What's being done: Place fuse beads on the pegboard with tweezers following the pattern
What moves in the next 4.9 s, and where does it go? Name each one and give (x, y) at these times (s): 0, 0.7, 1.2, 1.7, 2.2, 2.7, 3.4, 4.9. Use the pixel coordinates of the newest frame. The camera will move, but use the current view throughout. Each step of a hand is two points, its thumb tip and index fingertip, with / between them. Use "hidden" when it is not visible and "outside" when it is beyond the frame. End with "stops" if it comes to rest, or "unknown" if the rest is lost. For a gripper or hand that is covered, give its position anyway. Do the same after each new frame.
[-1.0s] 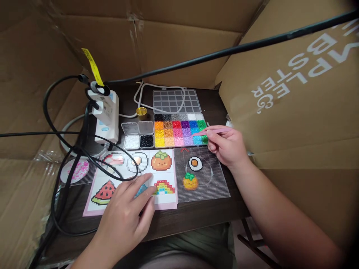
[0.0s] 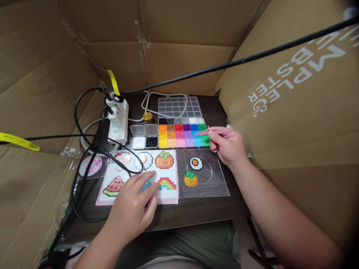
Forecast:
pink tweezers: (215, 132) (224, 117) (182, 121) (185, 125) (184, 125) (180, 125) (177, 128) (211, 141)
right hand: (208, 131)/(208, 130) (213, 116)/(212, 116) (172, 124)/(172, 124) (178, 126)/(176, 127) (178, 124)/(176, 125) (173, 125)/(172, 126) (169, 129)/(167, 130) (202, 139)/(198, 140)

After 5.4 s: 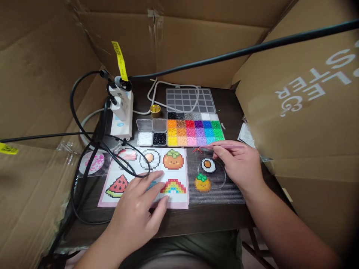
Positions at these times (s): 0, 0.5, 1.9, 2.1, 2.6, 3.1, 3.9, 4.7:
pink tweezers: (223, 148) (219, 147) (221, 147) (221, 147) (221, 146) (230, 137) (198, 123) (197, 124)
right hand: (214, 145)/(210, 145) (213, 146)/(208, 146) (212, 144)/(208, 146) (212, 145)/(208, 146) (212, 145)/(208, 146) (219, 134)/(214, 136) (188, 124)/(187, 127) (188, 124)/(187, 127)

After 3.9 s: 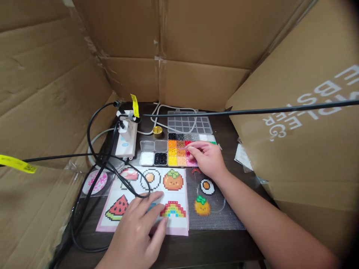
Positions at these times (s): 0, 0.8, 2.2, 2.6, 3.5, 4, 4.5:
pink tweezers: (196, 146) (195, 146) (217, 143) (211, 144) (200, 147) (187, 147) (189, 146)
right hand: (187, 146)/(186, 148) (187, 146)/(186, 148) (206, 141)/(203, 142) unknown

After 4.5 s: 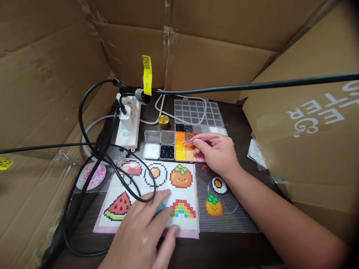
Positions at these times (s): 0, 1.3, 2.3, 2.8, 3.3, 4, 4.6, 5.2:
pink tweezers: (202, 139) (259, 163) (235, 165) (235, 166) (238, 166) (209, 134) (200, 139) (201, 139)
right hand: (191, 139)/(190, 142) (243, 158)/(237, 159) (225, 162)/(221, 163) (224, 162)/(220, 163) (227, 162)/(222, 162) (199, 135)/(197, 137) (192, 138)/(189, 140) (190, 138)/(188, 140)

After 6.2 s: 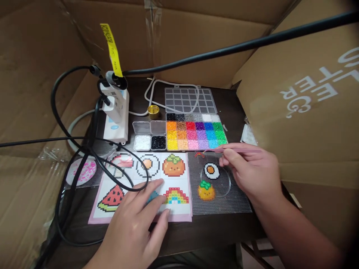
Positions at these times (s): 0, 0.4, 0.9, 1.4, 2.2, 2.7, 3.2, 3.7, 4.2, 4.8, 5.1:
pink tweezers: (234, 150) (223, 152) stops
right hand: (221, 148)/(216, 150) (215, 150)/(211, 154) (215, 149)/(211, 151) (216, 150)/(211, 152) (215, 151)/(210, 152) stops

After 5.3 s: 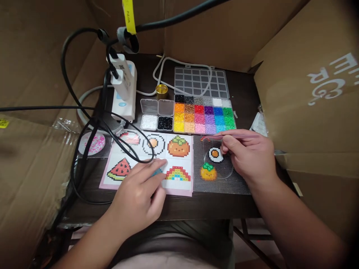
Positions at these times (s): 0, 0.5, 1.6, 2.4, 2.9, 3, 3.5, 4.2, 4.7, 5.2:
pink tweezers: (231, 137) (232, 135) (230, 136) (230, 136) (231, 134) (234, 132) (228, 137) (230, 135) (253, 110) (211, 101)
right hand: (221, 136)/(218, 136) (225, 132)/(222, 133) (218, 135)/(214, 136) (220, 134)/(215, 136) (223, 133)/(219, 133) (225, 132)/(220, 132) (219, 135)/(214, 137) (220, 133)/(217, 133) (240, 108)/(235, 110) (201, 101)/(197, 105)

